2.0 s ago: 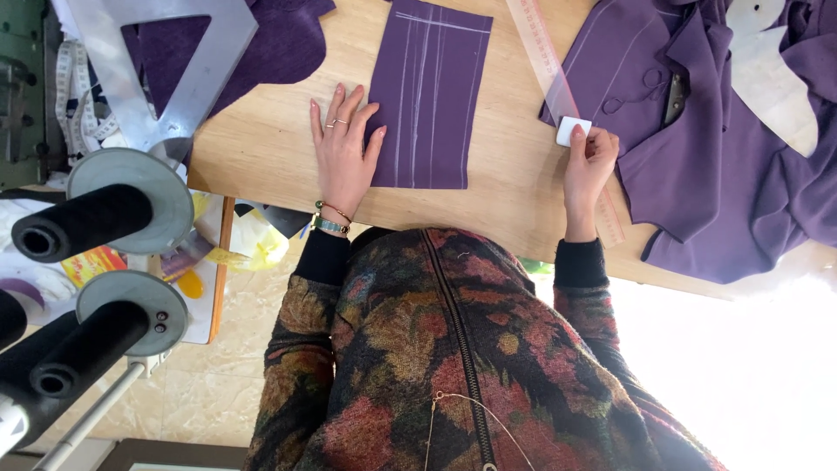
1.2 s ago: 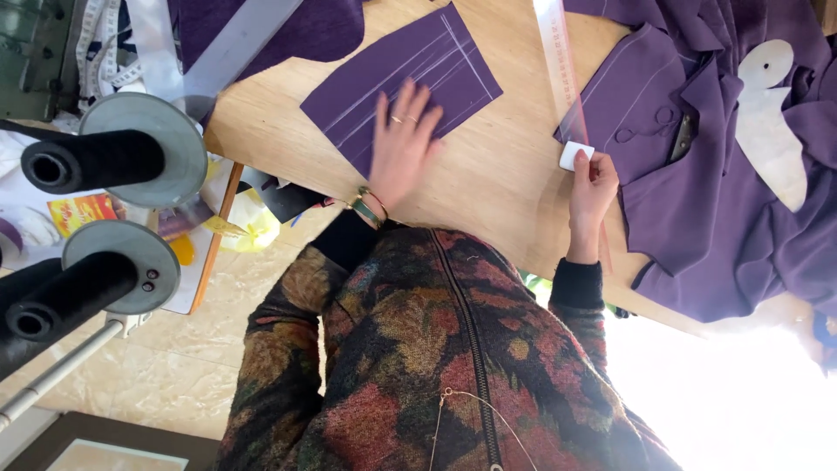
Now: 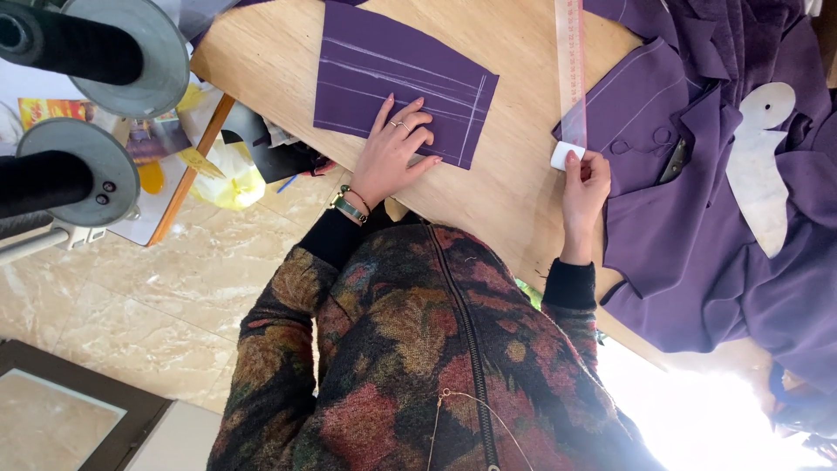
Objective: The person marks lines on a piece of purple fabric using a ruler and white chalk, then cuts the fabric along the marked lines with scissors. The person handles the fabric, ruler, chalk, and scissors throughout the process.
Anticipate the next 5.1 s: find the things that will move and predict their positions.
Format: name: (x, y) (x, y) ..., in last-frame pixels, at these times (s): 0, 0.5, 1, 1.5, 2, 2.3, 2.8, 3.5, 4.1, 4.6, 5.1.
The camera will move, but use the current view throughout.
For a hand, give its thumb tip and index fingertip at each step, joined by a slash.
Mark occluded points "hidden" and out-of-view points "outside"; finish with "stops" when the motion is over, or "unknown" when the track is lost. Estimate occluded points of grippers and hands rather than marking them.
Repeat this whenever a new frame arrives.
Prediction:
chalk-marked purple fabric piece: (403, 88) (406, 90) (409, 90) (410, 91) (412, 93) (412, 93) (418, 78) stops
clear ruler with red markings: (573, 99) (573, 99) (566, 99) (565, 98) (564, 99) (565, 98) (499, 98) (199, 113) (341, 242) (336, 243) (334, 243)
white square tailor's chalk: (566, 157) (567, 158) (560, 159) (559, 160) (558, 159) (560, 159) (506, 183) (477, 167) stops
left hand: (443, 159)/(428, 144) (447, 160)/(433, 147) (436, 140)/(421, 123) (435, 144)/(423, 122) (430, 145)/(420, 128) (406, 125)/(404, 116) (435, 82)/(430, 51) (213, 124)/(227, 123) (375, 209)/(382, 187) stops
right hand: (571, 152)/(574, 157) (572, 153)/(570, 157) (565, 155)/(564, 158) (563, 154)/(562, 157) (561, 153)/(561, 157) (566, 154)/(563, 156) (512, 184)/(511, 181) (480, 165)/(477, 164) stops

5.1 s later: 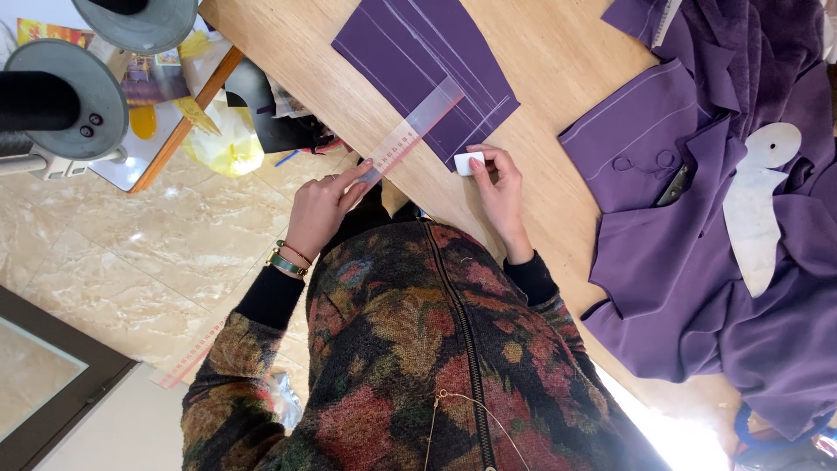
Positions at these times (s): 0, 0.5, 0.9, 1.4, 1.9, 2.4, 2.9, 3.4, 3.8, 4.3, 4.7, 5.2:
chalk-marked purple fabric piece: (426, 68) (426, 68) (426, 68) (423, 71) (425, 72) (413, 88) (414, 87) (413, 79) stops
clear ruler with red markings: (318, 220) (313, 232) (379, 194) (609, 120) (602, 114) stops
white square tailor's chalk: (468, 164) (464, 175) (490, 212) (599, 173) (592, 164) stops
large dark tailor's scissors: (672, 190) (672, 190) (672, 190) (672, 190) (672, 190) (672, 190) (672, 190) (672, 190) (660, 213) (659, 217) (698, 233) (627, 220)
left hand: (362, 188)/(370, 167) (375, 199)/(384, 179) (453, 186)/(470, 170) (439, 122)/(419, 72) (439, 130)/(423, 79) (403, 136)/(396, 99) (348, 130)/(349, 116) (418, 116)/(403, 72) (416, 108)/(391, 59) (430, 164)/(436, 130) (433, 174)/(434, 151) (458, 167)/(459, 146)
right hand: (469, 159)/(470, 162) (465, 174)/(466, 176) (492, 210)/(497, 204) (610, 172)/(605, 178) (655, 192)/(666, 181) (647, 229)/(667, 220) (662, 247)/(676, 241) (646, 205)/(659, 197) (654, 225)/(674, 219) (635, 232)/(671, 229) (670, 250)/(696, 244) (581, 246)/(586, 235)

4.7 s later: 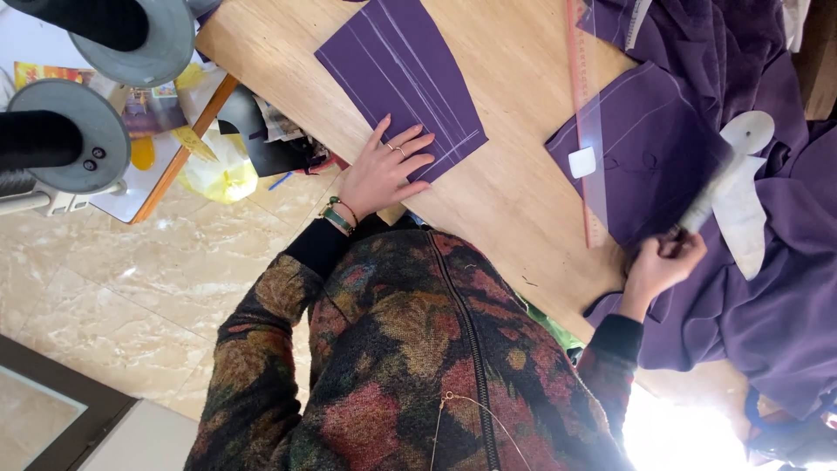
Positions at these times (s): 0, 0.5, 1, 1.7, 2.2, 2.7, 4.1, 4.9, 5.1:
large dark tailor's scissors: (691, 220) (627, 212) (533, 221) (501, 199) (501, 199) (492, 180) (464, 135) (452, 108) (446, 96)
left hand: (432, 182)/(431, 160) (455, 174)/(455, 154) (449, 163)/(454, 157) (451, 166)/(454, 162) (450, 166)/(454, 162) (451, 166)/(455, 165) (449, 175)/(457, 171) stops
right hand: (666, 239)/(690, 231) (581, 240)/(585, 229) (549, 244)/(516, 256) (507, 216)/(487, 208) (504, 207)/(495, 224) (496, 192)/(486, 206) (468, 143)/(472, 172) (457, 119)/(456, 148) (451, 106)/(450, 139)

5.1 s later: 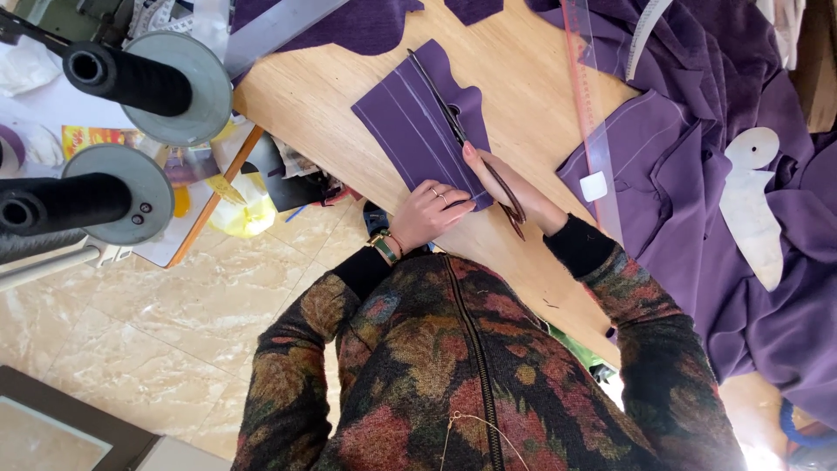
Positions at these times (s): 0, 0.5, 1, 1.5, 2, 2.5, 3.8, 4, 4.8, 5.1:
chalk-marked purple fabric piece: (424, 131) (424, 131) (423, 133) (417, 144) (417, 144) (418, 143) (402, 143) (405, 149) (442, 173) (450, 182)
large dark tailor's scissors: (460, 136) (461, 137) (463, 137) (482, 124) (522, 101) (528, 94) (530, 91) (530, 94) (608, 213) (600, 262)
narrow purple fabric strip: hidden hidden hidden (474, 73) (539, 48) (544, 68) stops
left hand: (465, 210)/(474, 204) (465, 210)/(474, 204) (466, 208)/(472, 204) (472, 210)/(474, 199) (467, 210)/(457, 205) (460, 201)/(452, 208) (411, 147)/(382, 110) (400, 142)/(370, 107) (524, 271)/(523, 237) (536, 243)/(525, 225)
right hand: (464, 144)/(463, 172) (464, 146)/(467, 173) (462, 144)/(473, 175) (471, 147)/(491, 150) (511, 150)/(539, 115) (526, 131)/(548, 106) (542, 186)/(547, 171) (541, 155)/(546, 130) (606, 244)/(604, 215) (633, 269)/(587, 266)

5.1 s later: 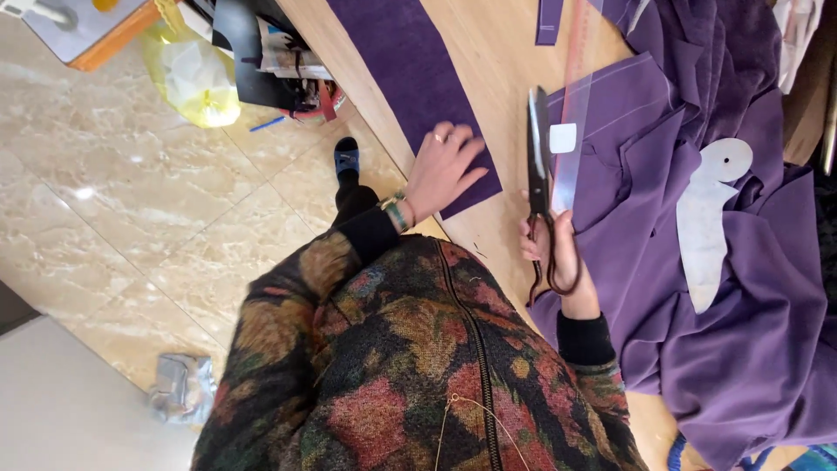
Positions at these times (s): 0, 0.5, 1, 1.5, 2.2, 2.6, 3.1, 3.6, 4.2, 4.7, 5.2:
chalk-marked purple fabric piece: (413, 71) (408, 60) (405, 57) (406, 59) (405, 56) (404, 55) (404, 53) (402, 52) (405, 53) (410, 74) (411, 66)
large dark tailor's scissors: (539, 194) (519, 191) (494, 152) (493, 153) (483, 128) (479, 123) (478, 111) (472, 97) (511, 96) (631, 189) (628, 183)
left hand: (484, 174)/(478, 149) (472, 144)/(477, 138) (470, 145)/(477, 139) (469, 147)/(477, 140) (469, 146)/(476, 140) (468, 146)/(476, 141) (468, 148)/(476, 142) (469, 148)/(476, 142) (485, 159)/(482, 135) (452, 139)/(430, 88) (450, 126)/(422, 67)
right hand: (570, 210)/(527, 205) (545, 209)/(504, 220) (508, 169)/(486, 150) (506, 171)/(488, 177) (495, 142)/(482, 174) (486, 135)/(480, 160) (483, 125)/(478, 149) (475, 105)/(473, 135) (506, 106)/(494, 123) (598, 194)/(630, 196) (596, 202)/(637, 191)

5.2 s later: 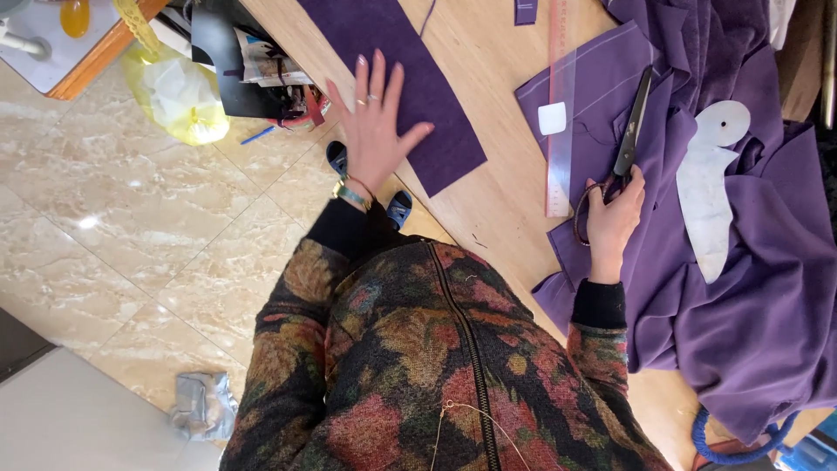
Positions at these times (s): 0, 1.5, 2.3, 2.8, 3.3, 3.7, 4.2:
chalk-marked purple fabric piece: (390, 63) (398, 77) stops
large dark tailor's scissors: (624, 160) (536, 227) (526, 223) (520, 212) (510, 191) (510, 190) (499, 169)
left hand: (435, 120)/(401, 63) (474, 179)/(478, 176) stops
right hand: (593, 183)/(634, 167) (563, 254)/(527, 237) (535, 242)/(512, 222) (533, 231)/(504, 217) (521, 213)/(500, 196) (523, 208)/(499, 203) (510, 187)/(489, 194)

